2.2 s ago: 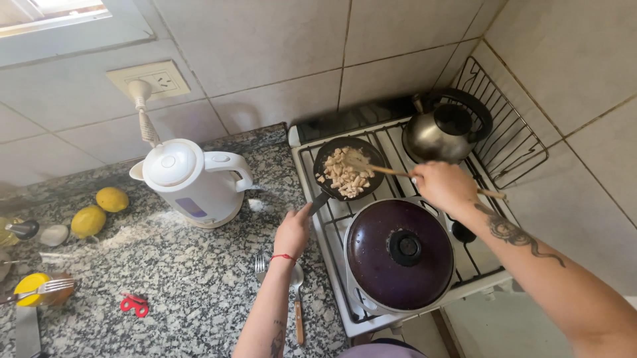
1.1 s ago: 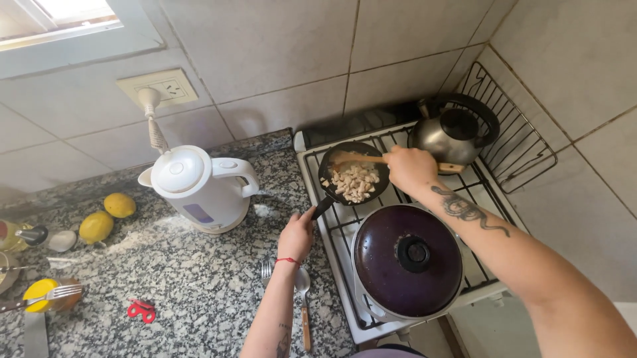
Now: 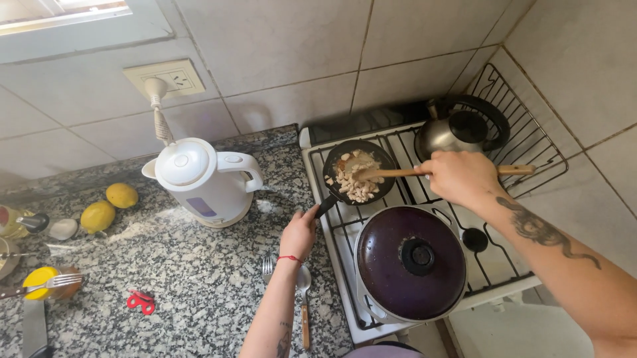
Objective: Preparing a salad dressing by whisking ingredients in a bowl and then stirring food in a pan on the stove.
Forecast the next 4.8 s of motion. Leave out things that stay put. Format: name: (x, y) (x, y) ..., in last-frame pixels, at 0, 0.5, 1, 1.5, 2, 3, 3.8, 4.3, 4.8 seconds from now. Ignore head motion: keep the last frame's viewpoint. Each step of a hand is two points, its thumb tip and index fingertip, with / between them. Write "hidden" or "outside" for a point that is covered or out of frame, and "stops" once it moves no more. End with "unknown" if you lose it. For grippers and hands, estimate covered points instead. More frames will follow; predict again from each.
wooden spoon: (433, 171) (437, 187) (398, 176) (401, 162) (402, 171) (430, 168) (447, 185) (418, 184) (427, 193)
left hand: (315, 221)/(318, 206) (314, 220)/(318, 206) (313, 221)/(318, 205) (312, 220)/(316, 205) (313, 219)/(317, 205) (312, 224)/(318, 207) (312, 231)/(306, 209) (281, 302)/(280, 302) (274, 300)/(279, 310)
right hand: (436, 173)/(425, 178) (439, 191)/(427, 193) (409, 179)/(391, 179) (410, 167)/(392, 164) (409, 178)/(394, 172) (435, 174)/(421, 173) (457, 195)/(444, 183) (455, 199)/(440, 182) (521, 195)/(523, 180)

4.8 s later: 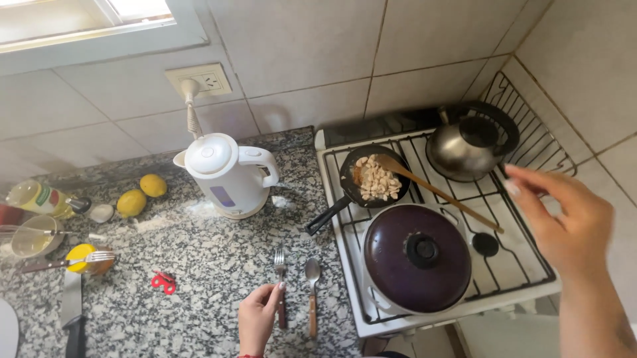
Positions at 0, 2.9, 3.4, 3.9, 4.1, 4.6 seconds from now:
right hand: (510, 184)/(512, 170) (286, 173)/(286, 175) (287, 192)/(288, 181) (220, 297)/(214, 305) (219, 308)/(209, 303) (266, 240)/(266, 233)

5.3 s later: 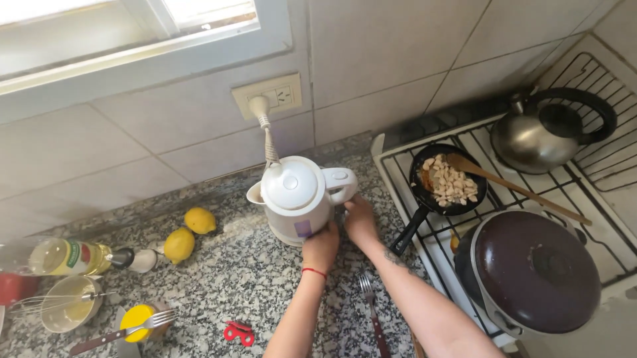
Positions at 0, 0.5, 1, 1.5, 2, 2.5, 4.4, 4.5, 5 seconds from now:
left hand: (328, 232)/(331, 235) (312, 249)/(314, 245) outside outside outside outside outside outside outside
right hand: (349, 212)/(342, 202) (339, 228)/(331, 220) (334, 327)/(319, 310) outside outside outside outside outside outside

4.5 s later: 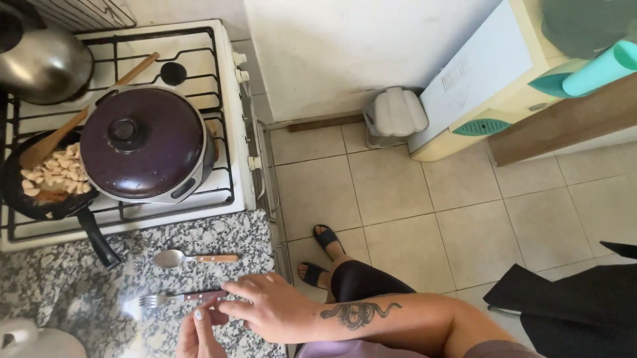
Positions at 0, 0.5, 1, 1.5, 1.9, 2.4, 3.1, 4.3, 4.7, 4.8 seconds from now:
wooden spoon: (85, 112) (85, 112) (85, 112) (95, 105) (41, 63) (23, 53) (31, 77) hidden hidden (59, 100)
left hand: (199, 310)/(217, 301) (182, 355)/(199, 339) (164, 339)/(175, 320) (194, 296)/(202, 284) (191, 297)/(203, 284) (194, 316)/(203, 302) (227, 343)/(229, 329) (458, 206)/(444, 209) (455, 201)/(441, 205) (438, 205)/(425, 208)
right hand: (247, 319)/(222, 310) (206, 241)/(172, 225) (134, 160)/(94, 148) (128, 85)/(105, 80) (70, 50)/(50, 59) (37, 35)/(36, 58) (38, 57)/(40, 76) unknown

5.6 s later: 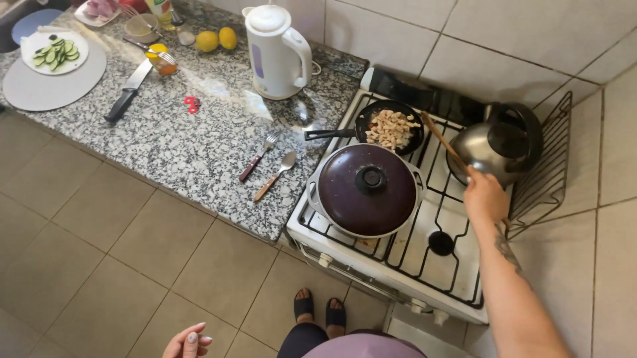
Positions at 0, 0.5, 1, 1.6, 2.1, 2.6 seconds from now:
wooden spoon: (459, 161) (445, 158) (447, 149) (439, 143) (232, 146) (218, 125)
right hand: (475, 182)/(469, 169) (462, 167)/(453, 158) (464, 160)/(452, 155) (450, 169)/(443, 159) (240, 171)/(241, 161) (207, 154)/(221, 133)

